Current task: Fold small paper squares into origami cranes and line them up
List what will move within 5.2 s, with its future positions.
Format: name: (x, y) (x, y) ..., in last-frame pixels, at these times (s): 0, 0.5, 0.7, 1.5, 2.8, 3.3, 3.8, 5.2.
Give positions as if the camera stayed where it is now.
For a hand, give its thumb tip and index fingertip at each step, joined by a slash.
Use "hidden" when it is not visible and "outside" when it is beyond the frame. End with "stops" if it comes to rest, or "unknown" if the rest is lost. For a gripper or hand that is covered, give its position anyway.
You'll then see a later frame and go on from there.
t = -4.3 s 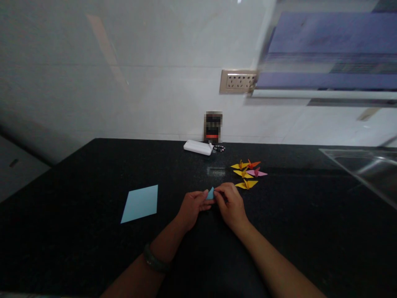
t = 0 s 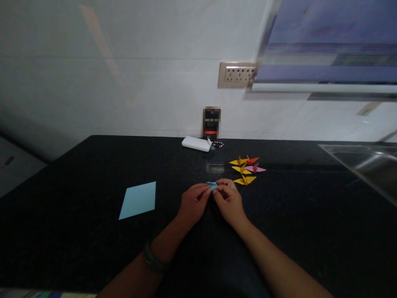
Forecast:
partly folded light blue origami paper: (212, 186) (212, 186) (212, 187) (208, 189) (208, 197) (205, 194) stops
left hand: (209, 191)/(213, 187) (209, 191)/(210, 187) (208, 191)/(210, 187) (207, 189)/(206, 179) (208, 193)/(211, 192) (205, 189)/(206, 193) (208, 192)/(207, 192) (204, 187)/(203, 189)
right hand: (214, 190)/(212, 191) (213, 192)/(211, 194) (212, 191)/(211, 194) (209, 198)/(206, 201) (211, 196)/(208, 189) (212, 188)/(207, 190) (210, 190)/(209, 194) (210, 191)/(210, 191)

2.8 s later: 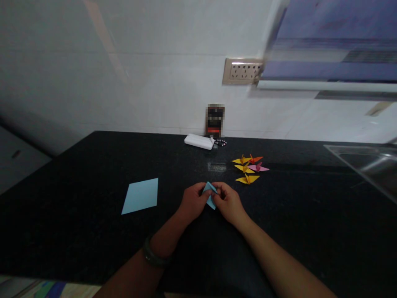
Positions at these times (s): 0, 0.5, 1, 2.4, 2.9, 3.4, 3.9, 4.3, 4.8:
left hand: (211, 191)/(213, 190) (208, 187)/(208, 191) (211, 190)/(209, 190) (207, 185)/(206, 187) (211, 188)/(210, 191) (212, 189)/(214, 188) (210, 188)/(212, 187) (211, 189)/(211, 189) (214, 191)/(214, 191)
right hand: (213, 194)/(210, 187) (215, 186)/(210, 187) (212, 188)/(211, 192) (213, 189)/(212, 189) (220, 191)/(215, 189) (220, 190)/(217, 188) (221, 187)/(217, 184) (222, 183)/(218, 184) (218, 186)/(216, 191)

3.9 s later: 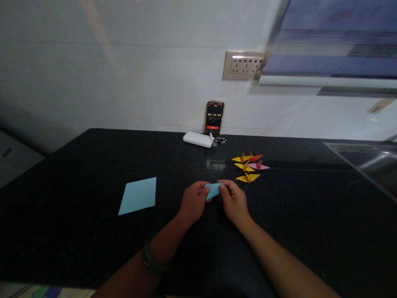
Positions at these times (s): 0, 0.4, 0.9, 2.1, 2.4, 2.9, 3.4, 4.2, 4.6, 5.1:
partly folded light blue origami paper: (213, 191) (214, 192) (214, 194) (211, 193) (211, 193) (212, 197) stops
left hand: (210, 187)/(212, 186) (211, 188)/(211, 188) (214, 190)/(214, 190) (213, 190)/(214, 189) (213, 190)/(215, 191) (213, 189)/(216, 197) (212, 188)/(215, 195) (213, 190)/(212, 191) (210, 185)/(209, 195) (211, 187)/(212, 191)
right hand: (221, 186)/(217, 183) (223, 182)/(218, 183) (218, 185)/(216, 190) (218, 186)/(215, 188) (214, 187)/(214, 189) (215, 187)/(215, 193) (213, 189)/(214, 193) (211, 191)/(214, 196) (209, 195)/(212, 197) (211, 191)/(214, 196)

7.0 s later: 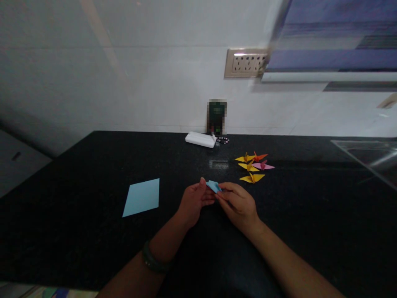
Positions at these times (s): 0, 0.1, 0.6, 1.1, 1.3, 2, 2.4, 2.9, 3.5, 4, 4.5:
left hand: (206, 179)/(213, 189) (211, 183)/(214, 190) (217, 190)/(220, 192) (215, 187)/(218, 192) (216, 189)/(217, 194) (213, 186)/(217, 189) (220, 195)/(220, 190) (216, 196)/(218, 191) (215, 196)/(217, 193) (216, 196)/(218, 192) (215, 192)/(215, 187)
right hand: (220, 197)/(215, 197) (218, 200)/(213, 201) (221, 194)/(217, 185) (226, 191)/(219, 189) (222, 193)/(218, 193) (219, 193)/(218, 185) (221, 190)/(219, 187) (220, 162)/(220, 168) (214, 131)/(220, 137) (213, 131)/(221, 136) (217, 152)/(219, 164)

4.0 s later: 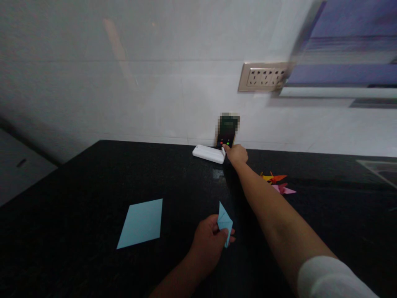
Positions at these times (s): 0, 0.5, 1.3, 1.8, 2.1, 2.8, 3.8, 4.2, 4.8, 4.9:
left hand: (230, 229)/(232, 223) (230, 224)/(229, 217) (229, 222)/(234, 221) stops
right hand: (224, 145)/(231, 151) (231, 173)/(232, 187) (230, 223)/(228, 212) (231, 232)/(227, 220) (236, 233)/(228, 221) (238, 230)/(230, 217) (239, 233)/(230, 218) (239, 234)/(230, 219) unknown

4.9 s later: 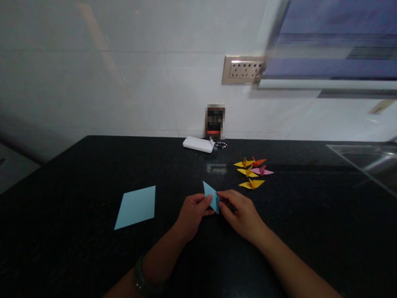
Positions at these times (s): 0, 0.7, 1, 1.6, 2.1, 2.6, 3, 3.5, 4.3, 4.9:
partly folded light blue origami paper: (212, 197) (212, 197) (212, 197) (212, 197) (213, 198) (213, 198) (213, 198) (214, 198) (214, 202) (222, 209)
left hand: (214, 195)/(219, 198) (215, 197)/(220, 199) (215, 197)/(220, 199) (217, 199)/(221, 204) (216, 198)/(220, 203) (217, 198)/(220, 204) (217, 198)/(221, 204) (219, 201)/(222, 206) (218, 204)/(215, 195) (223, 211)/(223, 211)
right hand: (222, 204)/(215, 195) (222, 205)/(216, 195) (222, 205)/(216, 195) (221, 205)/(217, 193) (222, 206)/(216, 194) (221, 205)/(216, 195) (222, 205)/(216, 195) (223, 205)/(216, 193) (226, 201)/(213, 193) (223, 196)/(228, 199)

